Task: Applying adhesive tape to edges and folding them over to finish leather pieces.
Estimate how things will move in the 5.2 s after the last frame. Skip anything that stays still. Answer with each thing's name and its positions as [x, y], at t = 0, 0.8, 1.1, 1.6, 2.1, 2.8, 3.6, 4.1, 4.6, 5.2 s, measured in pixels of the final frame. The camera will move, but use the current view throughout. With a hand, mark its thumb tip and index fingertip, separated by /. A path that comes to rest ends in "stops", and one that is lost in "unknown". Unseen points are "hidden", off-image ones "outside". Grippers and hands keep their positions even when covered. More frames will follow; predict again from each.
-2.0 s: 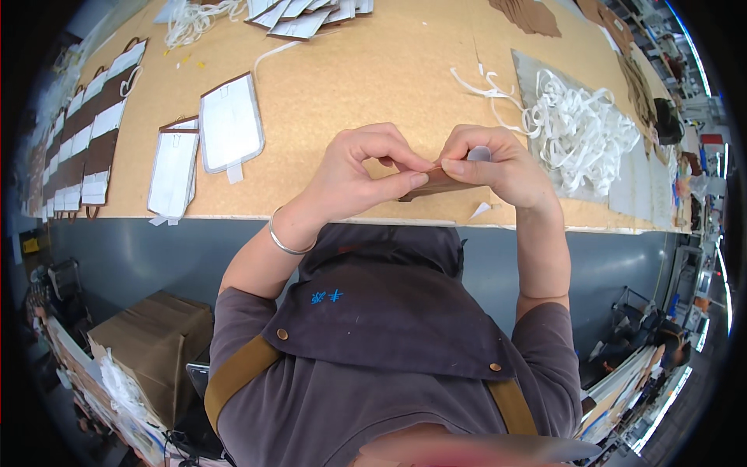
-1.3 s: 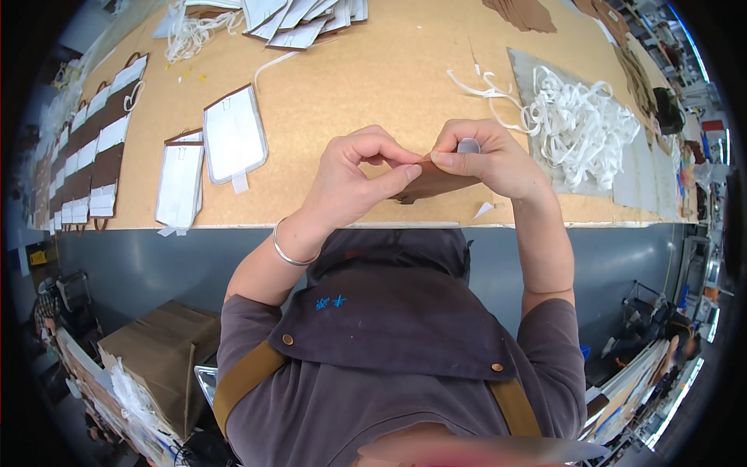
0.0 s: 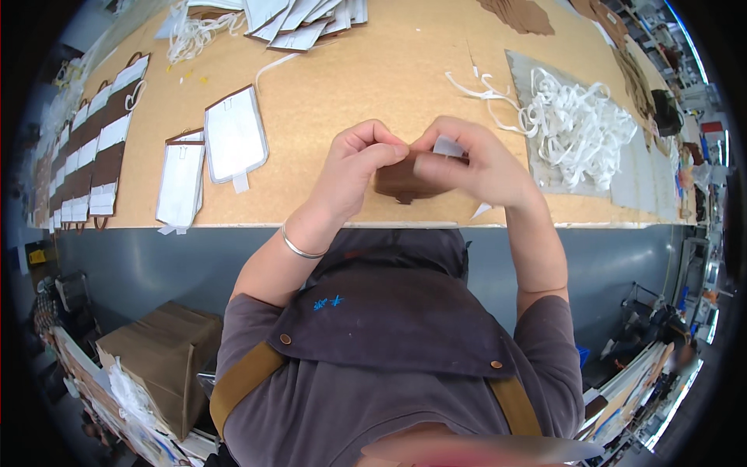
brown leather panel with white backing: [407, 180] hidden hidden [415, 152] [404, 173] [390, 199] stops
pink rounded template card: hidden [420, 197] [416, 194] [418, 201] [423, 205] [499, 193] [492, 179] stops
left hand: [400, 153]/[400, 154] [412, 165]/[402, 120] [403, 168]/[386, 128] [402, 179]/[394, 136] [397, 171]/[398, 150] [373, 149]/[371, 119] [388, 202]/[396, 175] [390, 203]/[396, 175] [384, 185]/[391, 161] [380, 188]/[395, 168]
right hand: [423, 158]/[426, 159] [443, 147]/[435, 135] [438, 151]/[448, 134] [443, 160]/[436, 163] [442, 174]/[445, 169] [535, 158]/[535, 147] [410, 173]/[405, 159] [415, 166]/[414, 145] [425, 183]/[420, 174] [427, 188]/[418, 179]

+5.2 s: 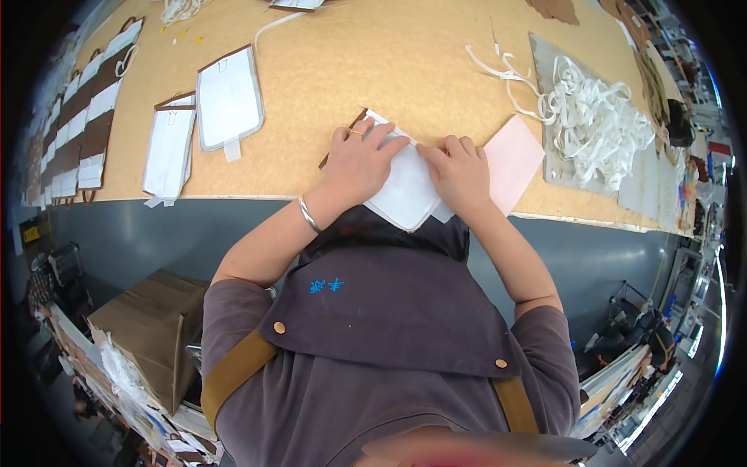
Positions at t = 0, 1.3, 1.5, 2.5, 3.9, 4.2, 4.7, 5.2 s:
brown leather panel with white backing: [397, 174] outside outside outside outside stops
pink rounded template card: [509, 162] [509, 162] [509, 162] [509, 162] [509, 162] [509, 162] [509, 162] [456, 147]
white adhesive tape strip: hidden hidden hidden hidden [296, 149] [431, 177] [454, 224] [441, 227]
white tape backing scraps: [508, 75] [508, 75] [508, 75] [508, 75] [540, 112] hidden hidden hidden
left hand: [385, 157]/[402, 138] outside outside outside [224, 130]/[238, 126] [410, 179]/[410, 174] [439, 216]/[435, 213] [483, 133]/[491, 112]
right hand: [435, 162]/[426, 151] [471, 168]/[485, 149] [465, 166]/[479, 149] [464, 170]/[479, 152] [557, 136]/[558, 114] [459, 182]/[454, 156] [466, 232]/[470, 229] [433, 210]/[426, 210]

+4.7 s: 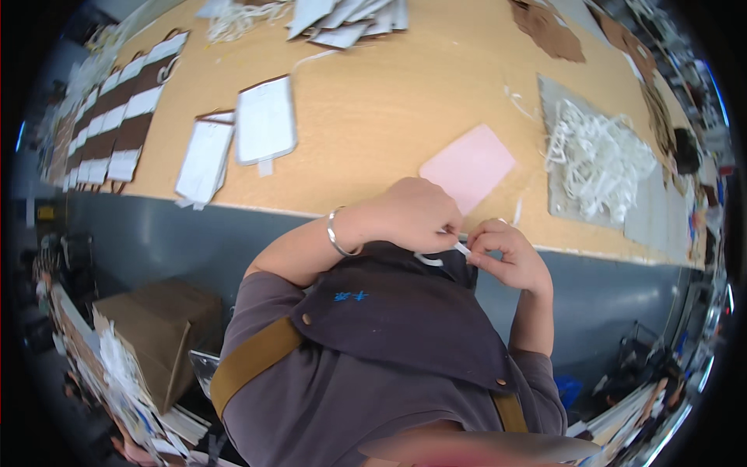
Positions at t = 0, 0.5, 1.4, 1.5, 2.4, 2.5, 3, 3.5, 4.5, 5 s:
pink rounded template card: [468, 169] [466, 182] [437, 199] [437, 200] [437, 204] [436, 204] [443, 205] [472, 208] [493, 214] [467, 196]
white adhesive tape strip: [460, 249] [449, 255] [431, 182] [432, 183] [434, 188] [434, 189] [444, 193] [478, 202] [500, 209] [488, 179]
left hand: [447, 240]/[444, 239] [493, 171]/[501, 151] [427, 192]/[426, 177] [428, 193]/[426, 177] [429, 194]/[429, 172] [428, 195]/[429, 173] [425, 197]/[429, 190] [419, 196]/[417, 191] [472, 218]/[492, 195] [450, 180]/[462, 154]
right hand: [471, 257]/[475, 255] [443, 238]/[437, 238] [439, 186]/[442, 193] [443, 188]/[446, 193] [446, 192]/[453, 197] [446, 192]/[453, 199] [458, 190]/[463, 197] [533, 214]/[535, 221] [525, 217]/[526, 225] [528, 212]/[526, 224]

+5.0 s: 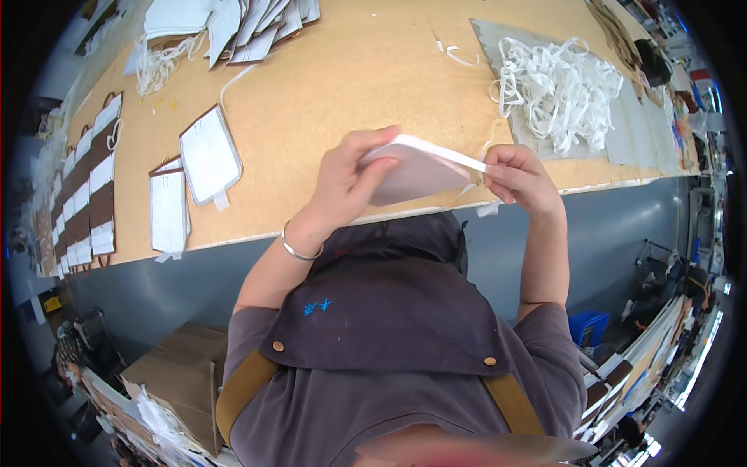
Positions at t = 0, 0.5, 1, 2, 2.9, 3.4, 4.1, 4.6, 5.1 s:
pink rounded template card: [414, 173] [367, 184] [353, 184] [279, 200] [273, 200] [418, 125] [428, 156] [358, 183] [361, 187]
brown leather panel with white backing: [210, 155] [210, 155] [210, 155] [210, 155] [210, 155] [264, 176] [364, 174] [353, 125] [353, 125]
white adhesive tape strip: [432, 148] [380, 168] [354, 166] [280, 194] [274, 192] hidden hidden hidden hidden
left hand: [391, 161]/[393, 131] [331, 183]/[310, 156] [317, 181]/[294, 159] [230, 210]/[216, 202] [237, 207]/[222, 199] [300, 195]/[290, 175] [361, 154]/[346, 128] [324, 183]/[316, 163] [336, 188]/[324, 168]
right hand: [488, 170]/[490, 183] [446, 173]/[455, 188] [417, 172]/[425, 187] [350, 192]/[357, 200] [311, 185]/[307, 153] [418, 154]/[417, 129] [431, 171]/[422, 159] [393, 177]/[398, 158] [395, 181]/[398, 169]

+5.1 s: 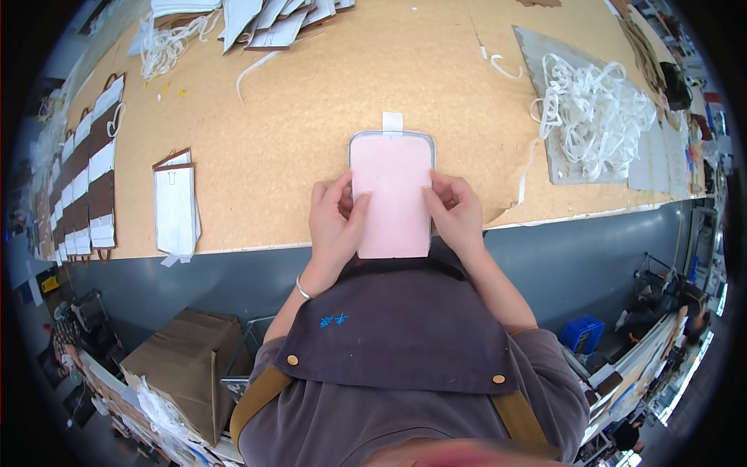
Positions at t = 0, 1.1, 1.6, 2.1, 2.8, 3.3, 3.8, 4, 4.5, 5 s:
pink rounded template card: [392, 196] [394, 194] [396, 189] [397, 191] [398, 188] [392, 214] [395, 227] [407, 191] [407, 113] [390, 102]
brown leather panel with white backing: [392, 134] [392, 134] [392, 134] [392, 134] [392, 134] [384, 169] [383, 190] [353, 181] [349, 116] [332, 109]
left hand: [366, 197]/[353, 173] [374, 198]/[355, 172] [379, 193]/[357, 168] [373, 191]/[355, 167] [410, 207]/[403, 174] [379, 181]/[367, 142] [384, 202]/[389, 182] [386, 222]/[387, 195] [384, 183]/[385, 166] [385, 172]/[382, 162]
right hand: [427, 192]/[431, 179] [428, 190]/[434, 178] [431, 183]/[436, 170] [430, 185]/[436, 173] [389, 122]/[397, 118] [401, 186]/[385, 130] [420, 194]/[422, 188] [446, 175]/[454, 155] [430, 177]/[428, 151] [415, 164]/[440, 131]

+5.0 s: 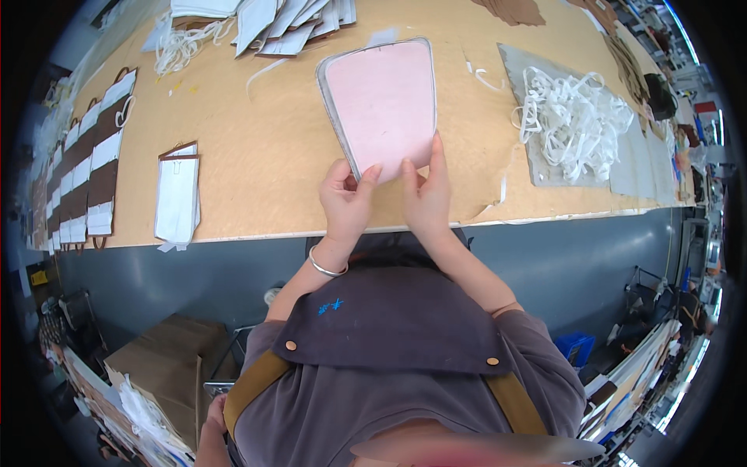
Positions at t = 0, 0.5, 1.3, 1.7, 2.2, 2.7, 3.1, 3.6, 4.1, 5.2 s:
pink rounded template card: [383, 107] [423, 114] [392, 139] [396, 170] [410, 178] [414, 193] [417, 200] [418, 210] [416, 213] hidden
brown leather panel with white backing: [331, 111] [368, 114] [338, 126] [340, 148] [408, 130] [426, 144] [430, 156] [424, 168] [431, 172] [436, 168]
left hand: [377, 169]/[374, 161] [388, 172]/[386, 160] [378, 153]/[374, 131] [376, 156]/[376, 128] [386, 156]/[370, 133] [389, 176]/[380, 158] [384, 184]/[378, 162] [386, 204]/[379, 176] [389, 206]/[402, 186] [419, 190]/[418, 153]
right hand: [404, 163]/[427, 134] [424, 149]/[425, 128] [400, 174]/[402, 147] [404, 171]/[407, 140] [418, 156]/[424, 138] [438, 170]/[443, 150] [440, 181]/[444, 156] [440, 190]/[440, 167] [435, 191]/[436, 169] [454, 174]/[446, 145]

